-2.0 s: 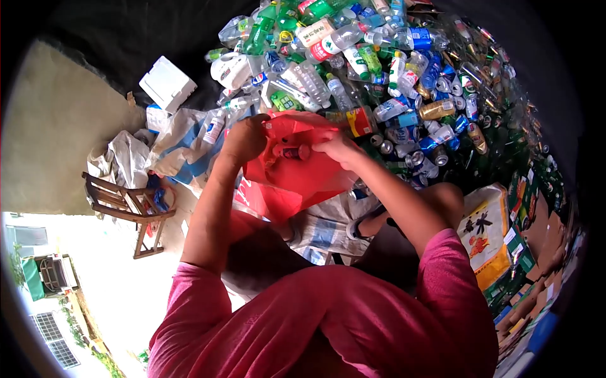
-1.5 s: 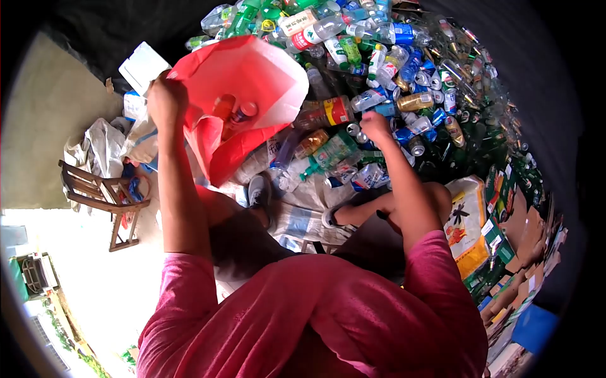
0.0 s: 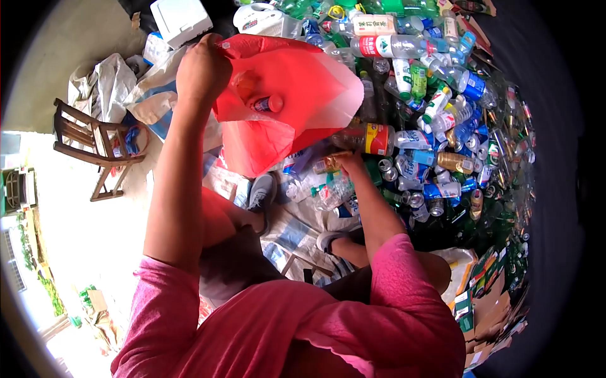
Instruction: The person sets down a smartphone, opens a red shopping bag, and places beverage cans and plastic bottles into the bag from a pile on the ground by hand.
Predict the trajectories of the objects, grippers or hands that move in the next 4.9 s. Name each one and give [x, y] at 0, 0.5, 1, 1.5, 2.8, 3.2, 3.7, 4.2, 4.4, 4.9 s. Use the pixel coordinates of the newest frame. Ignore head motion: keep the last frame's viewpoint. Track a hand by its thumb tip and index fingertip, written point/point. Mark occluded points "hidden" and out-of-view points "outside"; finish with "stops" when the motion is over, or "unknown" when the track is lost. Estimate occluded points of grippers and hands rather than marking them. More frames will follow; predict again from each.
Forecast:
red shopping bag: [282, 102] [281, 121] [272, 158] [272, 147] [258, 93] [264, 99] [288, 146] [315, 164] [327, 171] [338, 162]
gold can: [327, 164] [338, 174] [393, 183] hidden hidden hidden hidden hidden hidden hidden
tall white and blue can: [293, 162] hidden hidden hidden [293, 153] [298, 158] [383, 170] [341, 181] [341, 158] hidden
left hand: [216, 51]/[219, 39] [233, 75]/[241, 56] [236, 111]/[251, 86] [246, 91]/[252, 78] [191, 60]/[194, 42] [209, 61]/[212, 44] [247, 87]/[260, 64] [288, 107]/[306, 87] [304, 123]/[322, 103] [313, 87]/[323, 71]
right hand: [337, 159]/[348, 151] [350, 168]/[362, 167] [400, 178]/[420, 165] [272, 131]/[280, 113] [279, 177]/[286, 155] [284, 180]/[290, 162] [377, 192]/[397, 171] [352, 194]/[349, 182] [341, 155]/[344, 144] [395, 182]/[394, 167]

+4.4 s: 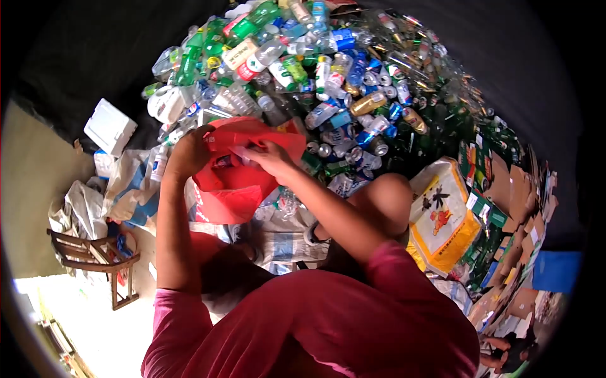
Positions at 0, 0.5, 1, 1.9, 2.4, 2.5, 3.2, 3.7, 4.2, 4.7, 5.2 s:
red shopping bag: [241, 168] [244, 157] [252, 159] [256, 151] [248, 159] [247, 160] [242, 171] [237, 169] [243, 163] [256, 152] [251, 142]
silver can: [376, 127] [376, 127] [376, 127] [371, 120] [369, 117] [370, 102] [264, 147] hidden hidden hidden hidden
left hand: [207, 147]/[211, 129] [201, 124]/[203, 110] [215, 125]/[219, 113] [233, 136]/[229, 110] [220, 133]/[226, 110] [218, 136]/[225, 112] [221, 136]/[227, 117] [200, 137]/[201, 118] [196, 124]/[197, 107] [212, 116]/[214, 98] [209, 115]/[211, 94]
right hand: [244, 152]/[246, 146] [288, 143]/[286, 135] [367, 134]/[371, 137] [368, 126]/[384, 113] [365, 113]/[380, 103] [368, 99]/[382, 93] [255, 157]/[266, 141] [259, 158]/[257, 151] [371, 107]/[372, 103] [374, 148]/[382, 150] [369, 145]/[377, 149]

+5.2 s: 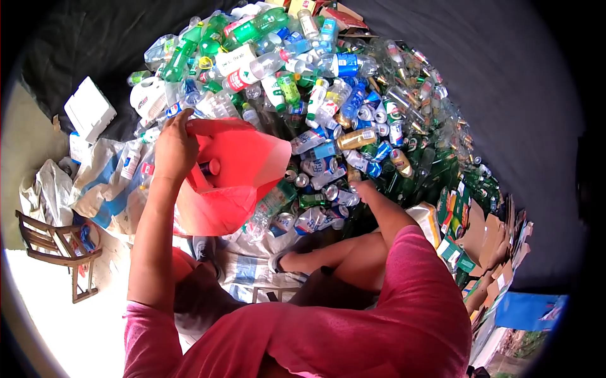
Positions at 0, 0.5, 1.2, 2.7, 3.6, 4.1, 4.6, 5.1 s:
red shopping bag: [227, 175] [221, 188] [212, 198] [153, 167] [162, 152] [162, 161] [164, 162] [161, 175]
gold can: [354, 177] [369, 179] [293, 172] hidden hidden hidden hidden hidden
green and silver can: [282, 224] [282, 224] [282, 224] [282, 224] [282, 224] [282, 224] [279, 219] [293, 212]
left hand: [185, 136]/[191, 111] [186, 140]/[190, 120] [178, 153]/[179, 132] [87, 140]/[83, 126] [93, 126]/[94, 113] [99, 131]/[99, 119] [100, 135]/[102, 121] [100, 137]/[101, 126]
right hand: [350, 182]/[357, 187] [374, 178]/[382, 178] [323, 166]/[325, 165] [302, 184]/[306, 178] [287, 205]/[287, 212] [284, 214]/[289, 213] [285, 203]/[284, 210] [293, 206]/[296, 211]

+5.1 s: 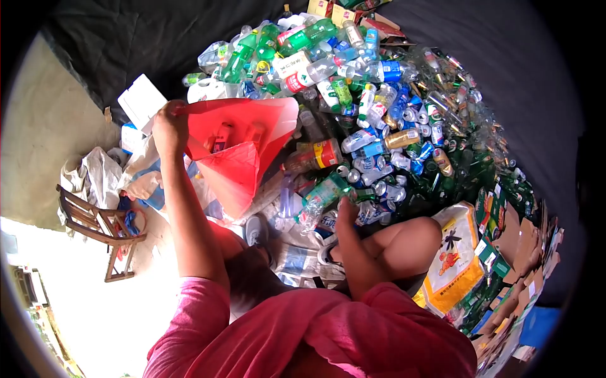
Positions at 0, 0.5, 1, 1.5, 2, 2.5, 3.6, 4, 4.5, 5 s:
red shopping bag: [237, 151] [241, 165] [239, 167] [251, 159] [244, 156] [243, 153] [252, 165] [260, 159] [278, 145] [280, 134]
green and silver can: [347, 201] [316, 152] hidden hidden hidden hidden hidden hidden hidden hidden
white and blue beer can: [327, 225] [327, 225] [327, 225] [327, 225] [318, 253] [304, 237] [309, 134] hidden hidden hidden
left hand: [180, 112]/[182, 103] [197, 126]/[197, 119] [197, 118]/[200, 111] [203, 110]/[204, 103] [210, 113]/[210, 113] [210, 111]/[210, 111] [233, 119]/[230, 109] [223, 100]/[222, 100] [222, 94]/[218, 92] [230, 88]/[227, 89]
right hand: [346, 197]/[348, 204] [331, 144]/[332, 142] [266, 133]/[268, 127] [346, 210]/[346, 213] [317, 239]/[320, 241] [314, 261]/[313, 246] [320, 144]/[323, 139] [253, 135]/[246, 135] [392, 173]/[394, 167] [382, 192]/[378, 180]

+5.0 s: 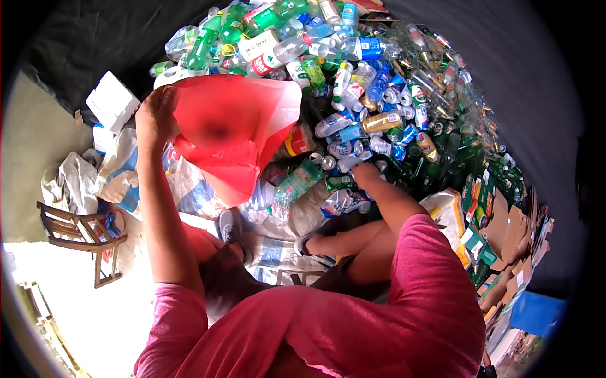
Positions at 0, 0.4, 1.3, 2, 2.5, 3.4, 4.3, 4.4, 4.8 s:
red shopping bag: [232, 132] [243, 143] [223, 146] [231, 138] [218, 148] [234, 166] [254, 176] [251, 168] [235, 154]
silver and blue can: [365, 176] [366, 128] hidden hidden hidden hidden hidden hidden hidden
dented white and blue can: [339, 202] [339, 202] [339, 202] [334, 204] [368, 158] [298, 122] hidden hidden hidden
left hand: [170, 88]/[171, 88] [198, 97]/[197, 90] [150, 92]/[153, 87] [177, 95]/[175, 91] [167, 102]/[168, 97] [211, 129]/[207, 111] [214, 126]/[217, 128] [200, 121]/[204, 118] [180, 102]/[184, 103]
right hand: [359, 181]/[356, 168] [368, 120]/[379, 106] [372, 111]/[369, 105] [339, 195]/[347, 191] [383, 143]/[389, 144] [320, 109]/[327, 103] [254, 168]/[251, 165] [257, 174]/[252, 169] [412, 118]/[410, 103]

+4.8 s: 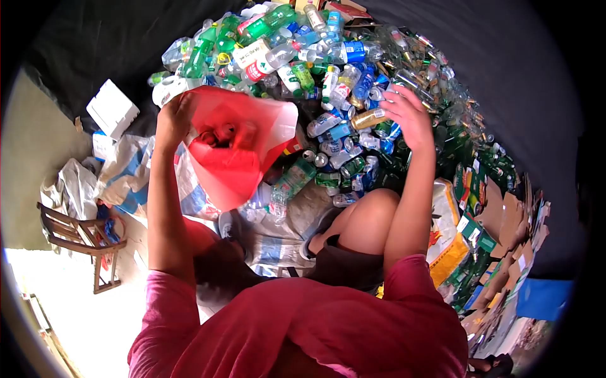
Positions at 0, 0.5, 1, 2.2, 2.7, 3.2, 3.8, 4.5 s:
red shopping bag: [235, 144] [244, 136] [254, 136] [240, 170] [238, 155] [237, 142] [250, 129] [247, 144]
white can with blue and red markings: [324, 123] [324, 123] [324, 123] [324, 123] [324, 123] [324, 123] [324, 121] [337, 124]
left hand: [187, 96]/[190, 98] [198, 95]/[198, 96] [214, 96]/[211, 98] [240, 111]/[238, 107] [198, 96]/[198, 95] [194, 90]/[193, 88] [219, 89]/[216, 87] [222, 104]/[218, 100]
right hand: [392, 102]/[389, 91] [363, 192]/[364, 191] [357, 198]/[361, 198] [259, 137]/[260, 130] [260, 135]/[258, 124] [378, 108]/[381, 104] [332, 120]/[342, 109] [337, 114]/[344, 100]

